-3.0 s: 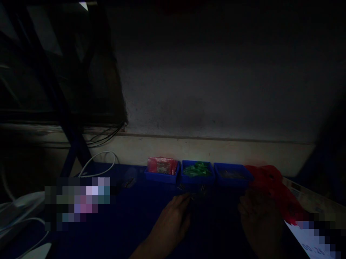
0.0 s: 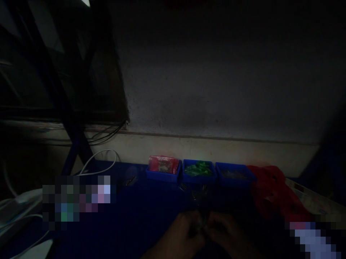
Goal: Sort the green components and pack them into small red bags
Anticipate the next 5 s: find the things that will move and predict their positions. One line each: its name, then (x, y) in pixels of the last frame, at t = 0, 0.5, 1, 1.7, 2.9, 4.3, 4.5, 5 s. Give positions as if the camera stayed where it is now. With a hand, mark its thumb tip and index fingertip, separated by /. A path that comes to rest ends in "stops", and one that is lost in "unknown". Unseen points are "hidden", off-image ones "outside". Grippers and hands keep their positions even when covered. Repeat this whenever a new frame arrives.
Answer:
small clear bag of parts: (203, 225) (204, 219) (202, 219) (202, 218) (202, 211) stops
left hand: (202, 237)/(207, 238) (206, 217)/(203, 223) (206, 219)/(204, 226) (204, 217)/(204, 226) (198, 203)/(200, 216) (203, 219)/(205, 208) (201, 217)/(206, 208) (199, 210)/(205, 212)
right hand: (206, 228)/(207, 234) (204, 218)/(204, 227) (203, 218)/(206, 231) (205, 217)/(206, 226) (208, 211)/(203, 213) (206, 218)/(201, 209) (207, 217)/(201, 210) (207, 211)/(204, 211)

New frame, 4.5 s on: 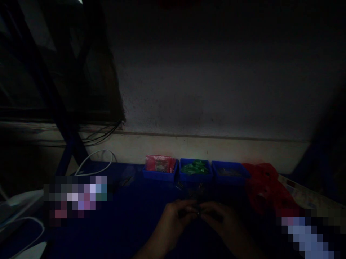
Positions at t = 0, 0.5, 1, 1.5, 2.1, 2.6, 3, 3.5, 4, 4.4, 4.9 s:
small clear bag of parts: (197, 212) (198, 209) (201, 211) (196, 214) (200, 212) (222, 171) hidden hidden hidden hidden hidden
small clear bag of parts: hidden hidden hidden hidden hidden hidden (194, 200) (194, 200) (197, 210) (199, 215) (197, 214)
left hand: (197, 215)/(201, 206) (195, 208)/(201, 209) (196, 205)/(201, 214) (196, 204)/(198, 208) (195, 211)/(194, 216) (196, 214)/(198, 210) (187, 209)/(193, 204) (189, 216)/(195, 200) (190, 213)/(200, 215) (199, 218)/(201, 212) (196, 219)/(199, 226)
right hand: (202, 214)/(197, 208) (203, 209)/(199, 208) (208, 205)/(204, 211) (202, 213)/(199, 208) (206, 205)/(204, 202) (230, 181)/(224, 172) (206, 216)/(199, 204) (205, 222)/(198, 210) (202, 216)/(198, 201) (202, 220)/(200, 225) (200, 220)/(199, 226)

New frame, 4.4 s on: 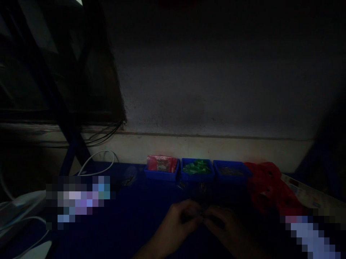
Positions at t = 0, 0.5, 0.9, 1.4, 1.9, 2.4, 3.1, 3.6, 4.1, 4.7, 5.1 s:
small clear bag of parts: (201, 214) (199, 213) (201, 210) (199, 206) (201, 214) (198, 211) (200, 219) (201, 216) (201, 217) (202, 240) (203, 241)
left hand: (201, 217)/(202, 211) (198, 218)/(201, 225) (201, 215)/(203, 222) (201, 211)/(199, 221) (202, 215)/(202, 220) (201, 212)/(199, 220) (203, 213)/(203, 223) (202, 213)/(204, 221) (202, 213)/(203, 223) outside/(208, 251) outside/(206, 241)
right hand: (203, 219)/(202, 224) (202, 218)/(201, 225) (205, 215)/(204, 222) (203, 214)/(203, 220) (204, 211)/(204, 221) (203, 213)/(205, 225) (202, 214)/(206, 228) (201, 212)/(204, 226) (202, 214)/(204, 225) (214, 239)/(207, 243) (212, 235)/(207, 241)

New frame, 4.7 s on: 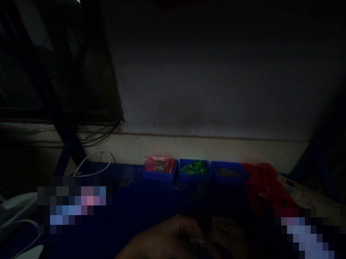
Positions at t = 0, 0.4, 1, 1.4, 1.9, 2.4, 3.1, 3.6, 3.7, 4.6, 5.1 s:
small clear bag of parts: (199, 243) (200, 243) (199, 221) (198, 225) (198, 215) stops
left hand: outside/(206, 254) outside/(204, 244) (200, 219)/(199, 227) (202, 219)/(200, 227) (199, 212)/(197, 225) (198, 211)/(202, 217) (198, 210)/(200, 224) (200, 215)/(200, 208) (200, 215)/(198, 202) (196, 211)/(198, 220) (196, 208)/(200, 213)
right hand: (211, 242)/(204, 246) (209, 238)/(205, 244) (201, 216)/(205, 232) (203, 215)/(208, 229) (202, 214)/(201, 218) (202, 210)/(200, 216) (202, 210)/(200, 214) (203, 213)/(200, 214) (202, 212)/(200, 214) (201, 213)/(200, 220) (201, 213)/(200, 215)

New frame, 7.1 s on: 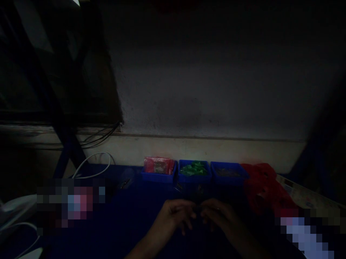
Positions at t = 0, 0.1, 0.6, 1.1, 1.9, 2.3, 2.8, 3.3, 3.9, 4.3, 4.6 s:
small clear bag of parts: (197, 212) (197, 209) (220, 171) hidden hidden hidden hidden hidden hidden hidden hidden
small clear bag of parts: (178, 189) (178, 189) (178, 189) (178, 189) (180, 192) (195, 205) (197, 214) (196, 219) (198, 215) (199, 213) (195, 210)
left hand: (193, 206)/(197, 209) (191, 203)/(197, 208) (186, 204)/(190, 199) (177, 205)/(182, 198) (179, 203)/(187, 201) (196, 216)/(198, 204) (196, 217)/(195, 224) (198, 213)/(198, 224) (199, 212)/(200, 225) (196, 209)/(196, 218) (194, 206)/(198, 212)
right hand: (204, 208)/(199, 211) (205, 208)/(199, 208) (221, 186)/(217, 175) (203, 214)/(196, 211) (203, 217)/(196, 207) (200, 219)/(198, 222) (201, 217)/(202, 221) (198, 217)/(197, 221) (201, 214)/(201, 225) (202, 210)/(198, 212) (204, 206)/(197, 207)

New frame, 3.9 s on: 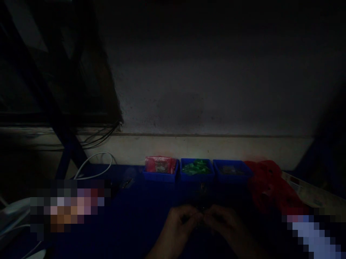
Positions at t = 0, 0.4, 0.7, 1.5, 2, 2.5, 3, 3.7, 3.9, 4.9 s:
small clear bag of parts: (202, 217) (202, 214) (199, 211) (200, 215) (200, 220) (201, 214) (200, 216) (201, 215) (212, 194) hidden
left hand: (202, 213)/(203, 225) (200, 209)/(199, 218) (197, 207)/(201, 212) (200, 212)/(198, 202) (200, 214)/(199, 216) (197, 208)/(199, 210) (200, 213)/(201, 216) (197, 212)/(200, 212) (196, 213)/(199, 209) (195, 224)/(204, 223)
right hand: (204, 215)/(204, 225) (205, 210)/(201, 212) (208, 206)/(200, 207) (205, 211)/(202, 214) (204, 212)/(202, 215) (207, 209)/(202, 212) (206, 209)/(201, 210) (207, 210)/(204, 216) (219, 190)/(215, 191) (207, 215)/(202, 203)

